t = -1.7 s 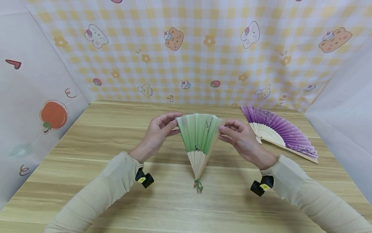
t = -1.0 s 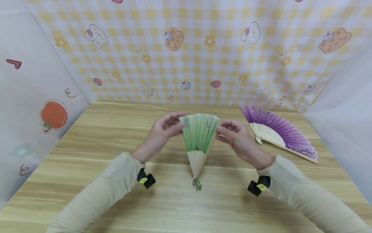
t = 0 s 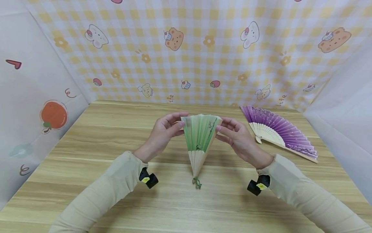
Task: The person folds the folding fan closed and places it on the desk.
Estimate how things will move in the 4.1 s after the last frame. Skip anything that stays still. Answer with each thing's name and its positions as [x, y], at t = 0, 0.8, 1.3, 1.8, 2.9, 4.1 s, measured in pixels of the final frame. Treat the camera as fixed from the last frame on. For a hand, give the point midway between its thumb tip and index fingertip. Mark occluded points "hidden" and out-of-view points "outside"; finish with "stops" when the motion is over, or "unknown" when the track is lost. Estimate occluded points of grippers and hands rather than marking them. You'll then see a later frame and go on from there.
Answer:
green folding fan: [199, 145] [199, 148] [199, 149] [198, 150] [197, 152] [192, 158]
left hand: [183, 119] [187, 119] [191, 122] [194, 123] [197, 123] [192, 125]
right hand: [217, 124] [213, 128] [212, 129] [211, 129] [208, 130] [198, 127]

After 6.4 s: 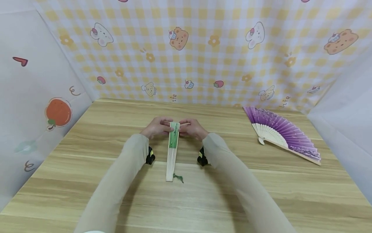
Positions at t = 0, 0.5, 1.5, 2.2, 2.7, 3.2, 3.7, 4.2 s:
left hand: [171, 125] [170, 129] [169, 129] [179, 126] [202, 129] [228, 131] [250, 131] [260, 136]
right hand: [176, 127] [176, 129] [177, 130] [192, 134] [216, 141] [242, 138] [273, 142] [295, 148]

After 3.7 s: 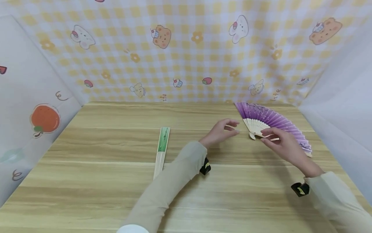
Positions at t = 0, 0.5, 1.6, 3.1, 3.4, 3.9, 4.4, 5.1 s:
purple folding fan: [270, 122] [270, 122] [271, 125] [269, 127] [267, 128] [264, 129] [259, 131] [248, 130]
left hand: [238, 127] [249, 132] [254, 136] [252, 141] [251, 143] [247, 145] [243, 148] [231, 147]
right hand: [261, 138] [284, 142] [311, 149] unknown

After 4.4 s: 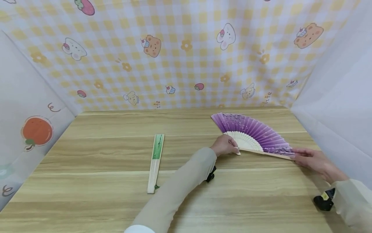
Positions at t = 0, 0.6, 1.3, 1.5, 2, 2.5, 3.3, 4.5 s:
purple folding fan: [252, 133] [241, 133] [233, 135] [230, 135] [226, 135] [224, 137] [222, 140] [221, 141]
left hand: [236, 151] [224, 151] [216, 153] [213, 153] [209, 156] [208, 159] [207, 163] [192, 126]
right hand: [289, 154] [281, 154] [273, 152] [270, 152] [266, 151] [265, 153] stops

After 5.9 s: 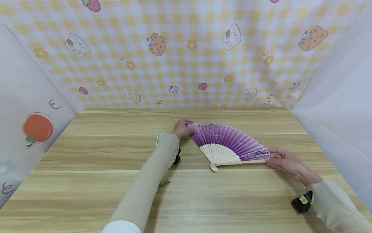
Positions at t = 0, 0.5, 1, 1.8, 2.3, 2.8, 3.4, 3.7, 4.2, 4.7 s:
purple folding fan: [225, 143] [225, 144] [225, 144] [225, 144] [225, 142] [224, 140] [223, 136] [221, 130] [209, 124] [204, 121]
left hand: [192, 128] [190, 129] [190, 131] [188, 133] [185, 134] [183, 135] [181, 132] [176, 127] [162, 121] [153, 121]
right hand: [266, 156] [266, 157] [268, 155] [273, 152] [275, 150] [275, 147] [275, 143] [273, 139] [261, 133] [257, 129]

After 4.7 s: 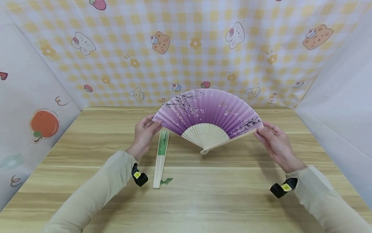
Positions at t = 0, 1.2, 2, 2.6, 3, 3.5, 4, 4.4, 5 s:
purple folding fan: [206, 119] [199, 118] [201, 120] [201, 123] [201, 125] [201, 130] [201, 135] [201, 139] [202, 142]
left hand: [157, 119] [148, 121] [149, 122] [150, 123] [151, 123] [154, 123] [158, 123] [161, 124] [164, 124]
right hand: [259, 127] [248, 122] [251, 121] [250, 122] [248, 120] [245, 121] [241, 123] [239, 124] [237, 125]

